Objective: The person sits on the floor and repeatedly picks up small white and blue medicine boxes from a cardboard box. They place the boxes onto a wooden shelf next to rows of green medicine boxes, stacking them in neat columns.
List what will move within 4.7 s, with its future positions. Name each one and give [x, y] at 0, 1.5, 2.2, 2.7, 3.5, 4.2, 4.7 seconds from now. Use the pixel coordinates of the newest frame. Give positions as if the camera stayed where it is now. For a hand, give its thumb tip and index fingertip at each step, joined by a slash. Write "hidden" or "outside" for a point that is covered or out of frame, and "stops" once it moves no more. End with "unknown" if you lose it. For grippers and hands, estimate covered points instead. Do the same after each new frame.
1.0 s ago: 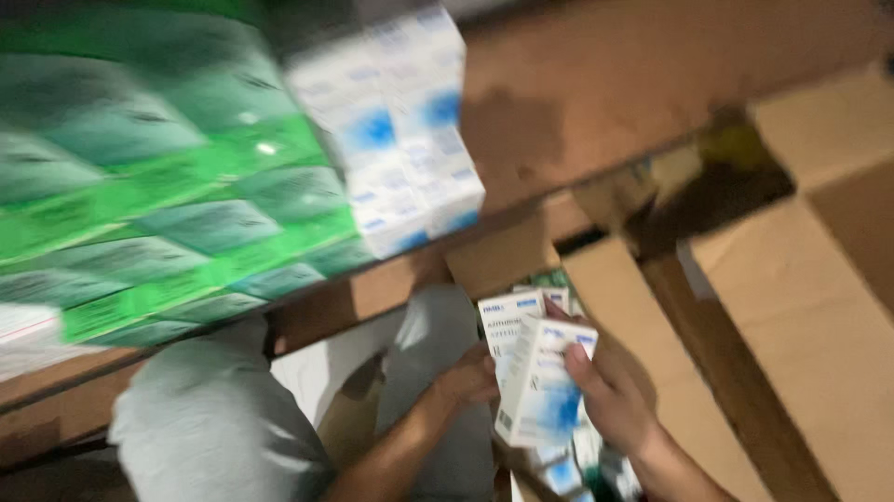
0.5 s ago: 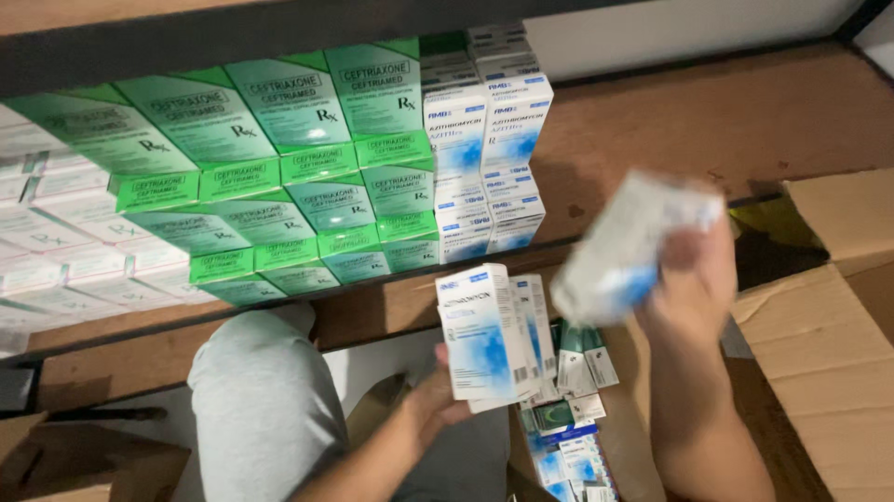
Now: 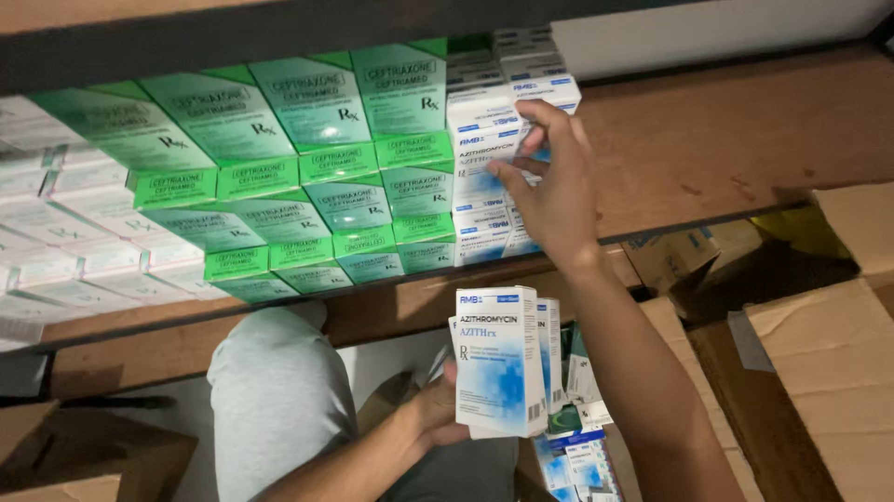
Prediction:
white and blue azithromycin box: [497, 360] [552, 159] [562, 146] stops
white and blue azithromycin box: [545, 351] [493, 356] [488, 351] [489, 354] [488, 353] [489, 344] [495, 178]
white and blue azithromycin box: hidden [507, 310] [498, 305] [503, 309] [501, 308] [466, 294] [472, 335]
white and blue azithromycin box: hidden [519, 309] [513, 304] [516, 307] [514, 306] [470, 281] [494, 303]
left hand: [456, 365]/[529, 364] [476, 360]/[503, 338] [471, 355]/[497, 336] [473, 355]/[501, 338] [470, 355]/[498, 341] [454, 354]/[480, 314] [442, 339]/[489, 326]
right hand: [489, 169]/[520, 110] [540, 182]/[575, 138] [485, 174]/[496, 164] [507, 176]/[523, 170] [510, 185]/[522, 178] [493, 350]/[497, 272] [503, 206]/[542, 147]

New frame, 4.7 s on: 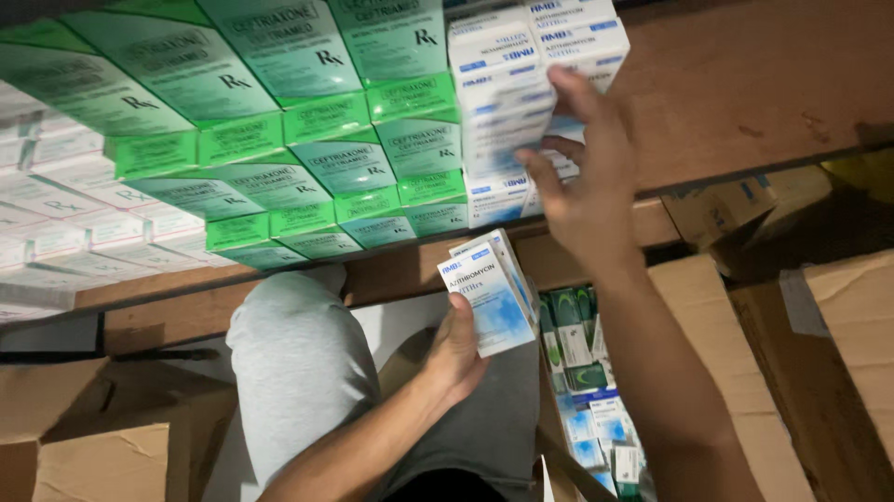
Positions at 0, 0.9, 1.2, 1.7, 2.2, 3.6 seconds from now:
white and blue azithromycin box: [486, 300] [507, 305] [640, 178] [584, 123] [583, 105] [583, 105]
white and blue azithromycin box: [510, 265] [484, 249] [496, 286] [503, 291] [520, 289] [493, 41]
left hand: [453, 305]/[505, 288] [454, 282]/[511, 271] [458, 281]/[514, 280] [469, 286]/[522, 289] [521, 320]/[520, 276] [586, 283]/[572, 216]
right hand: [517, 158]/[564, 80] [521, 339]/[526, 255] [609, 232]/[643, 172] [569, 158]/[616, 94] [566, 311]/[579, 226] [521, 35]/[516, 16]

